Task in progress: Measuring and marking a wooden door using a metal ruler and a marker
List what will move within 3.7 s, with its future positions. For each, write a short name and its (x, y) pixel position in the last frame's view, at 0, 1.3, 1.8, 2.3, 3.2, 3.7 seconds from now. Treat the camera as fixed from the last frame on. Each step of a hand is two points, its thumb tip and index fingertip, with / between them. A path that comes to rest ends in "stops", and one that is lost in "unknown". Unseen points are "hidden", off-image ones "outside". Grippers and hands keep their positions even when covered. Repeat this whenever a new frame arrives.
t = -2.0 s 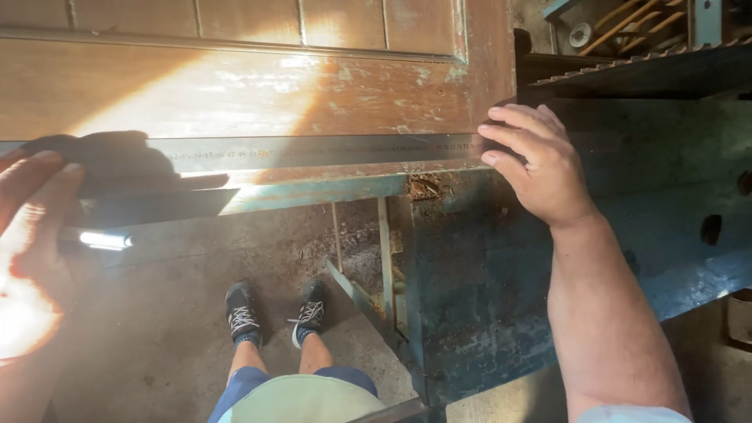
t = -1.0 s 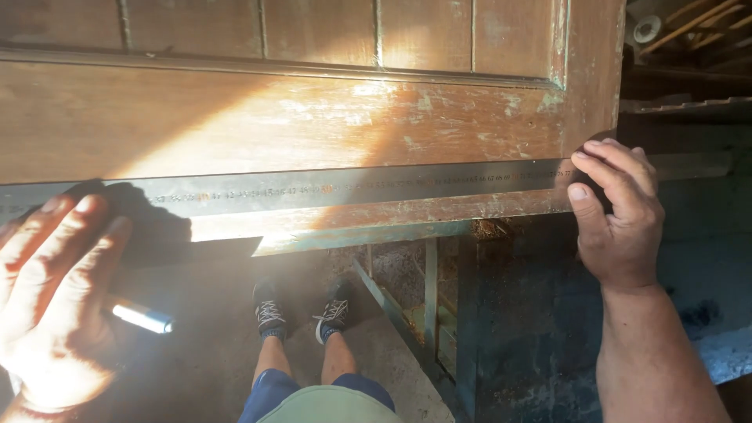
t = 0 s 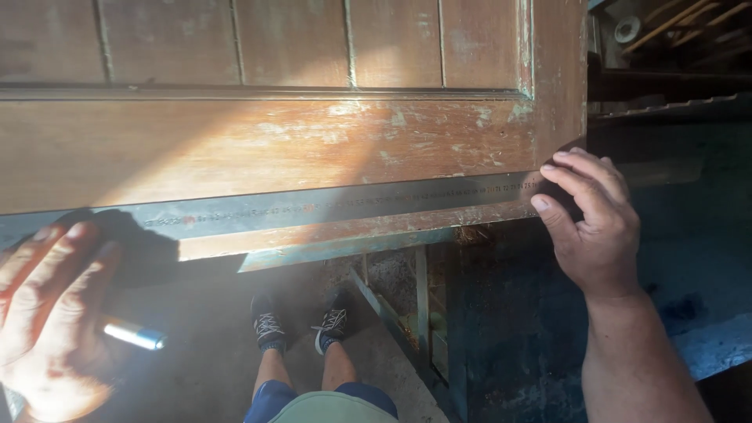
long metal ruler: (311, 206) (167, 274) (158, 280) (292, 200) (302, 219) (300, 221)
white marker with blue end: hidden (72, 319) (83, 320) (110, 306) (82, 322) (81, 324)

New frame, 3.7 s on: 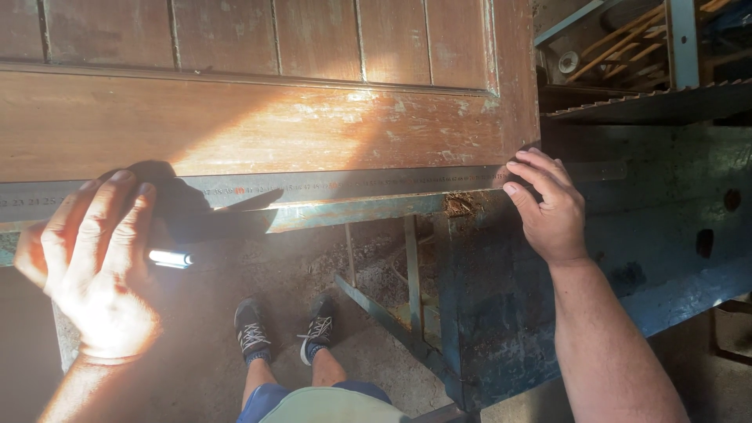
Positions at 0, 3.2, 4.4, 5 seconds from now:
long metal ruler: (330, 186) (327, 204) (315, 197) (281, 194)
white marker with blue end: (162, 257) (157, 262) (163, 263) (177, 251)
left hand: (141, 216)/(150, 187) (125, 230)/(139, 206) (133, 227)/(151, 207) (153, 237)/(143, 189)

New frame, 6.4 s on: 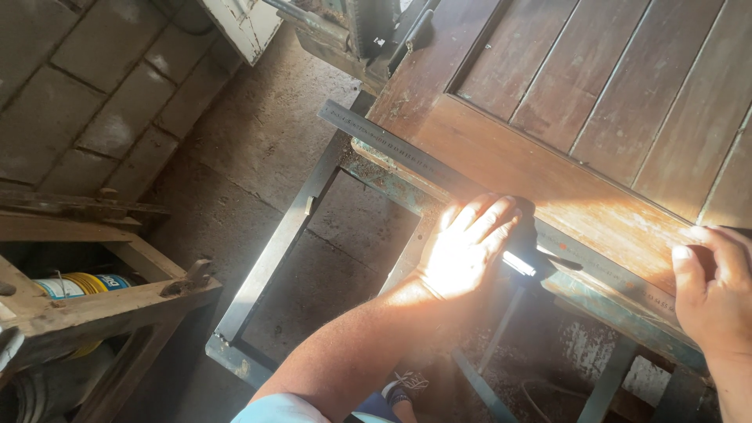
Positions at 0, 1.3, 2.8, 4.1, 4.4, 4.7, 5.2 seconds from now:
long metal ruler: (597, 264) (634, 283) (635, 286) (604, 265) (566, 236) (554, 238) (552, 237)
white marker with blue end: (515, 262) (513, 260) (511, 260) (513, 258) (518, 255) (519, 255) (349, 150)
left hand: (500, 234)/(516, 217) (515, 238)/(533, 222) (524, 238)/(529, 225) (500, 235)/(523, 219) (502, 237)/(523, 220) (509, 240)/(521, 213) (388, 157)/(386, 162)
right hand: (688, 249)/(698, 235) (696, 253)/(714, 241) outside (621, 256)/(637, 248) (560, 231)/(583, 198) (556, 241)/(585, 195) (553, 242)/(590, 195)

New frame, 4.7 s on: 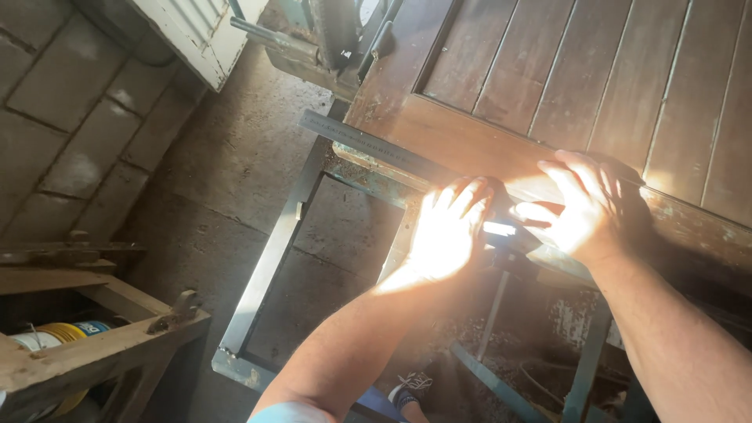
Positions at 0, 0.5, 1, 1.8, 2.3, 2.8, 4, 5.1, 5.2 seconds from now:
white marker with blue end: (495, 228) (329, 150) (307, 127) (324, 128) (335, 121) (393, 148) (422, 180) (423, 185) (426, 186)
left hand: (485, 215)/(491, 190) (366, 152)/(364, 158) (335, 125)/(320, 145) (350, 126)/(336, 137) (364, 127)/(349, 140) (418, 150)/(405, 159) (444, 175)/(436, 175) (445, 180)/(440, 181) (449, 183)/(443, 184)
right hand: (526, 213)/(543, 168) (523, 214)/(548, 167) (519, 213)/(545, 167) (520, 213)/(547, 169) (524, 211)/(553, 165) (531, 219)/(559, 176) (526, 214)/(555, 173) (522, 205)/(551, 169) (521, 205)/(550, 168)

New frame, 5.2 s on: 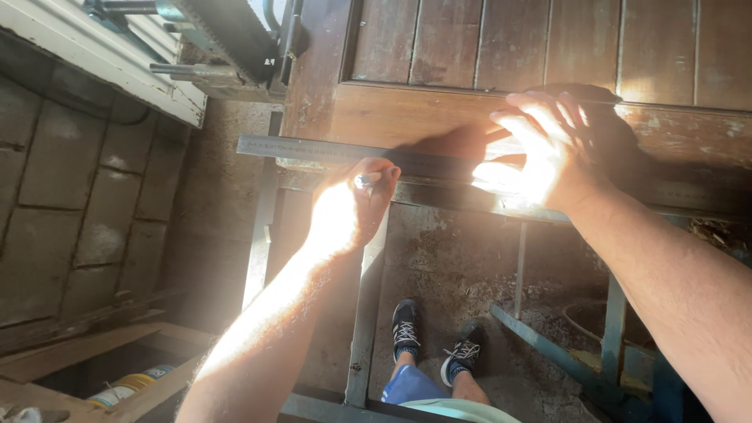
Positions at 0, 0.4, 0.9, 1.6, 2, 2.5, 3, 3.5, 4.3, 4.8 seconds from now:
white marker with blue end: (369, 180) (266, 160) (247, 159) (251, 155) (251, 156) (254, 160) (256, 158) (287, 159) (404, 180) (418, 177)
left hand: (389, 170)/(387, 172) (296, 151)/(304, 158) (271, 145)/(277, 159) (272, 147)/(273, 153) (272, 148)/(270, 154) (275, 147)/(275, 154) (281, 149)/(280, 159) (312, 150)/(311, 161) (428, 173)/(422, 176) (440, 173)/(432, 173)

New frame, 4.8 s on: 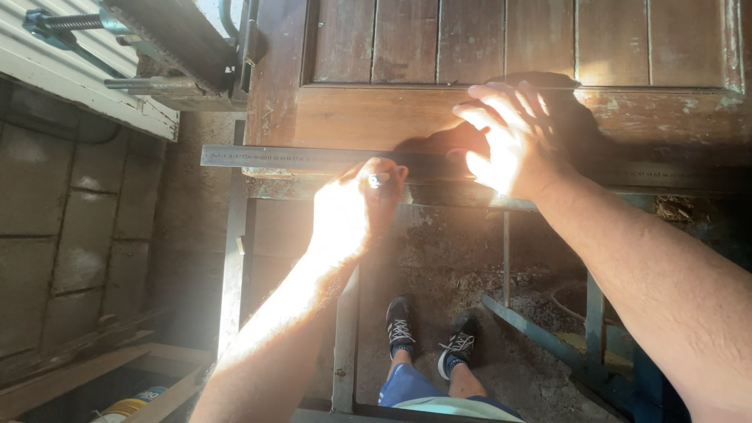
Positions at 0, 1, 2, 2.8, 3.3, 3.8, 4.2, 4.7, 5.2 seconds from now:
white marker with blue end: (380, 179) (405, 178) (379, 286) (340, 174) (358, 171) (372, 174) (380, 179) (411, 177) (424, 176)
left hand: (399, 173)/(394, 173) (424, 176)/(414, 176) (398, 291)/(406, 275) (359, 175)/(353, 172) (375, 173)/(369, 175) (387, 177)/(383, 175) (394, 177)/(396, 176) (422, 184)/(427, 183) (438, 182)/(432, 176)
right hand: (469, 146)/(459, 111) (452, 152)/(460, 113) (456, 155)/(462, 113) (457, 144)/(460, 127) (453, 152)/(462, 115) (458, 155)/(462, 112) (449, 152)/(458, 111) (457, 148)/(462, 111) (456, 147)/(463, 110)

